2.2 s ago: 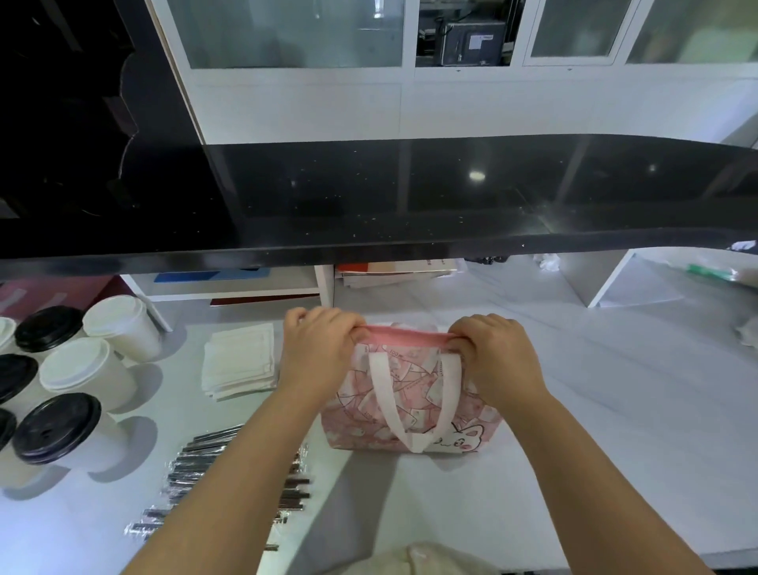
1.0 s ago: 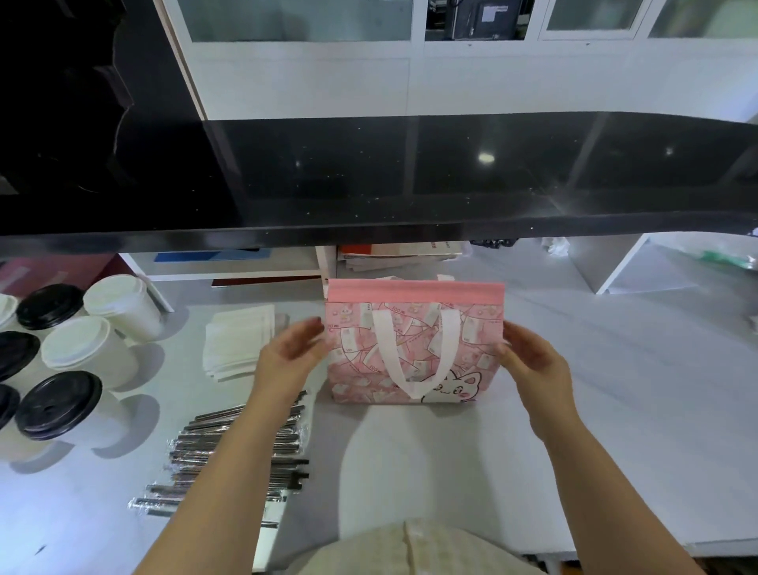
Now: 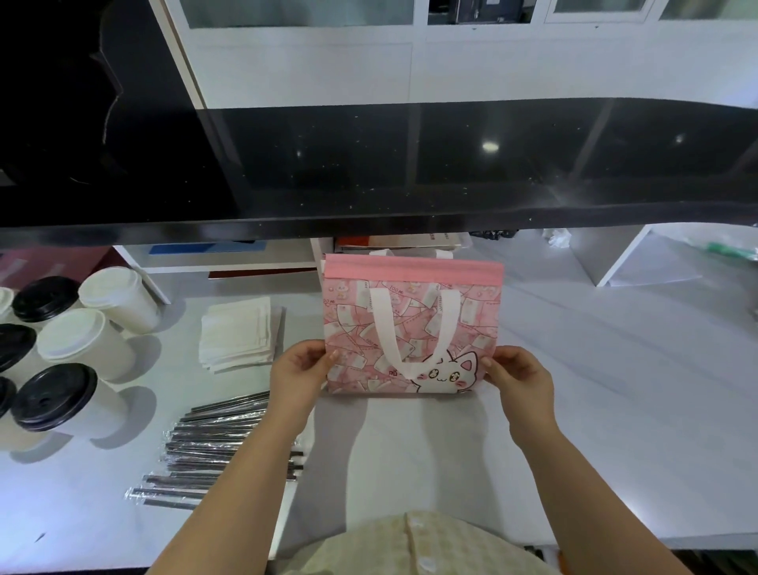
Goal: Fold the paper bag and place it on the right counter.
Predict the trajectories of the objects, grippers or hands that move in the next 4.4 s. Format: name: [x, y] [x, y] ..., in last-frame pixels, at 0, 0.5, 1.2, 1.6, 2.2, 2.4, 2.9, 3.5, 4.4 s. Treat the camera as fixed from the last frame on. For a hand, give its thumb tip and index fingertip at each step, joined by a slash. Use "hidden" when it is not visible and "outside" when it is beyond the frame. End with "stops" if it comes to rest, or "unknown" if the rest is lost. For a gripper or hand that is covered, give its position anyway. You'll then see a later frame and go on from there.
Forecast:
pink cat-print bag with white handles: [411, 326] [423, 292] outside hidden hidden hidden hidden hidden hidden
left hand: [336, 353]/[334, 348] [340, 316]/[338, 307] [631, 202]/[646, 191] unknown
right hand: [482, 361]/[485, 355] [510, 318]/[513, 311] outside unknown

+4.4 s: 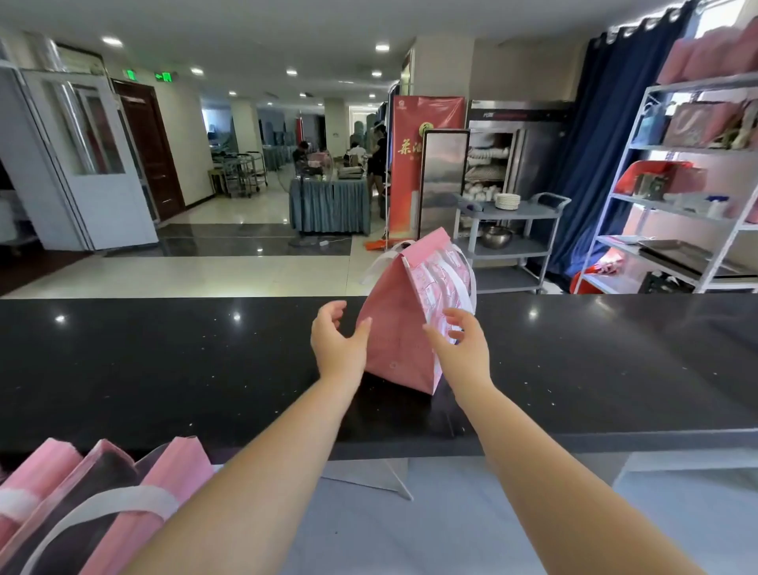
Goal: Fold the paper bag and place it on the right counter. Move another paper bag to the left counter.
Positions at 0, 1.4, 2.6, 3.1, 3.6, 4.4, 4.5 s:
pink cat-print bag with white handles: [412, 314] [441, 319] hidden hidden hidden hidden hidden
left hand: [367, 320]/[350, 305] [400, 354]/[395, 339] outside outside outside outside outside
right hand: [425, 323]/[441, 309] [467, 344]/[469, 326] outside outside outside outside outside

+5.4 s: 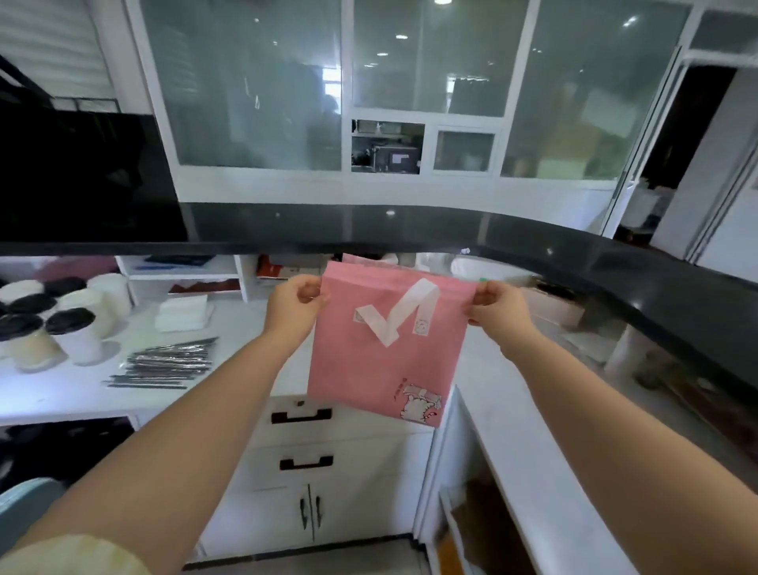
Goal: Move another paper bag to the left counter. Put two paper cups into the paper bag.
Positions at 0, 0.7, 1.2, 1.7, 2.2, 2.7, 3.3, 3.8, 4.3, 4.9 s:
pink cat-print bag with white handles: [388, 341] [305, 306] [304, 304] [310, 309] [304, 314] [320, 312] [316, 316] [309, 314] stops
left hand: [328, 292]/[327, 280] [238, 266]/[236, 257] [255, 293]/[250, 280] [246, 269]/[245, 263] [258, 307]/[254, 299] [291, 325]/[289, 309] [266, 285]/[268, 283] [242, 333]/[250, 309] [220, 333]/[215, 322] [64, 324]/[49, 313]
right hand: [472, 315]/[467, 301] [342, 257]/[336, 250] [340, 266]/[347, 253] [314, 310]/[310, 302] [320, 302]/[321, 290] [358, 300]/[353, 297] [309, 330]/[314, 308] [332, 304]/[333, 300] [251, 332]/[255, 329] [100, 308]/[91, 293]

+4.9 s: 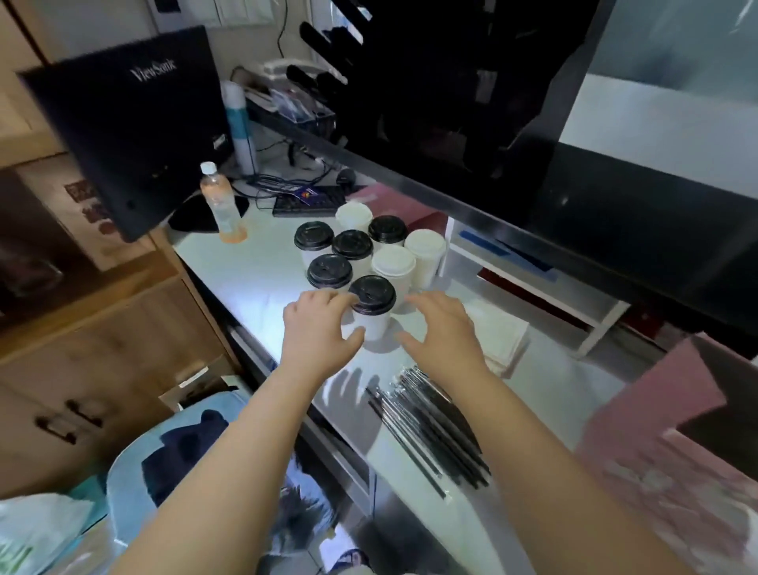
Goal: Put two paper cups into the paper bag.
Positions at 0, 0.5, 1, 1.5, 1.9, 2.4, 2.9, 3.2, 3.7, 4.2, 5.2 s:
pink cat-print bag with white handles: [681, 456] [681, 456] [681, 456] [681, 456] [681, 456] [666, 483] [641, 466] [647, 472] [629, 465] [643, 465] [643, 465]
white paper cup with black lid: [373, 306] [361, 296] [414, 260] outside outside outside outside outside outside stops
left hand: [360, 327]/[354, 300] [321, 286]/[321, 264] [391, 242]/[392, 214] [674, 282]/[682, 266] [749, 426]/outside [696, 507]/outside [704, 502]/outside [714, 509]/outside [680, 499]/[756, 371] [716, 376]/[739, 344] [324, 254]/[329, 232]
right hand: [404, 329]/[404, 296] [350, 315]/[355, 272] [411, 280]/[411, 225] outside outside [705, 448]/[727, 378] [644, 421]/[676, 363] [645, 456]/[668, 394] [617, 440]/[638, 390] [733, 425]/[728, 378] [354, 266]/[353, 240]

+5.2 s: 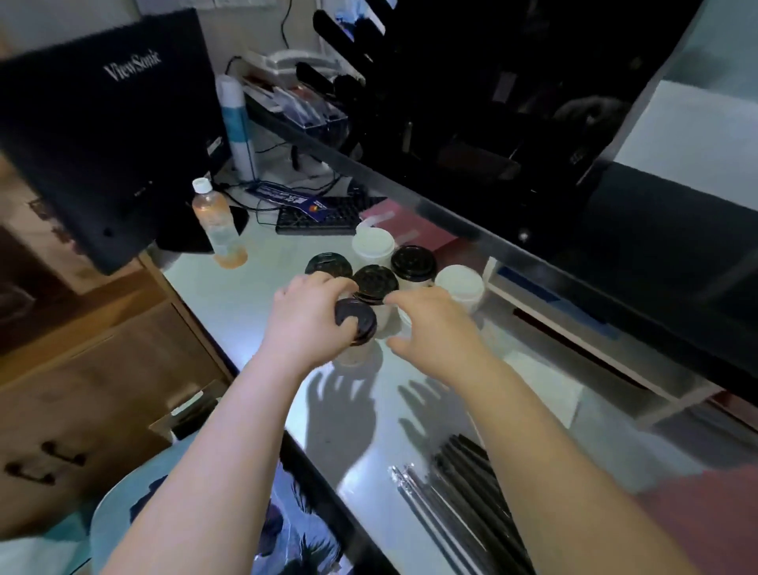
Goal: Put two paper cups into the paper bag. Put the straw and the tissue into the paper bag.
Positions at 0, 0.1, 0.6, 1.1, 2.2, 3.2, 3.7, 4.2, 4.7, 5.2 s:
pink cat-print bag with white handles: [705, 528] [705, 528] [705, 528] [705, 528] [705, 528] outside outside outside stops
beige paper cup with black lid: [354, 331] [354, 331] [344, 341] [451, 327] outside outside hidden hidden hidden hidden
left hand: [349, 317]/[354, 286] [330, 310]/[334, 283] [313, 314]/[315, 290] [399, 294]/[409, 257] outside outside outside outside [657, 447]/[672, 406] [454, 506]/[461, 473]
right hand: [388, 336]/[385, 300] [361, 338]/[356, 298] [338, 349]/[321, 308] [453, 341]/[433, 278] outside outside outside outside [735, 504]/[720, 446] [528, 551]/[517, 533]

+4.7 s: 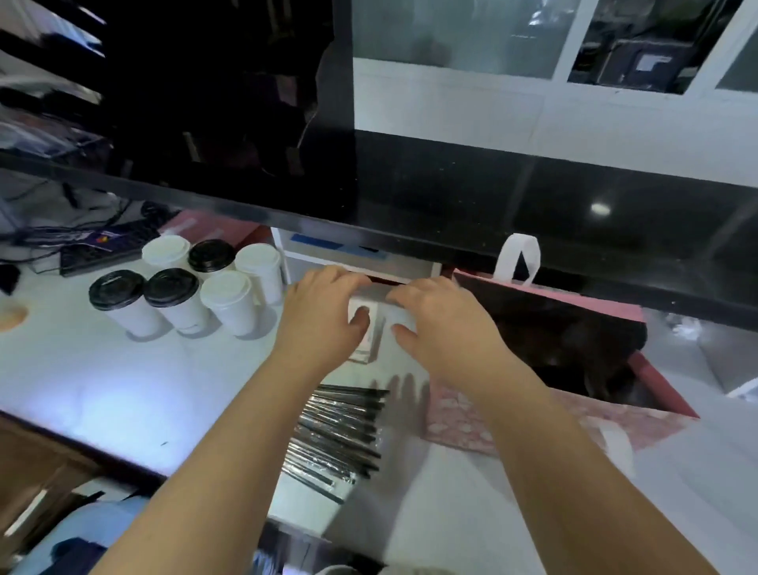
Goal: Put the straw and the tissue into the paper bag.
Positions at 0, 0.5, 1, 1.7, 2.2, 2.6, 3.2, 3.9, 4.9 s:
pink cat-print bag with white handles: [554, 377] [554, 377] [554, 377] [554, 377] [554, 377] [554, 377] [554, 377] [525, 383] [534, 373]
wrapped black straws: [313, 480] [313, 480] [315, 471] [311, 453] [317, 454] [337, 406] [407, 198] [513, 363] hidden
left hand: [362, 307]/[366, 277] [276, 430]/[282, 404] [269, 472]/[276, 441] [248, 464]/[254, 435] [253, 463]/[258, 432] [263, 444]/[265, 412] [375, 268]/[379, 238] [494, 332]/[515, 276] [310, 286]/[317, 259]
right hand: [391, 317]/[383, 287] [343, 433]/[337, 427] [310, 508]/[320, 496] [319, 468]/[319, 453] [336, 468]/[327, 448] [362, 438]/[355, 418] [427, 239]/[418, 257] [575, 389]/[552, 392] [352, 289]/[343, 275]

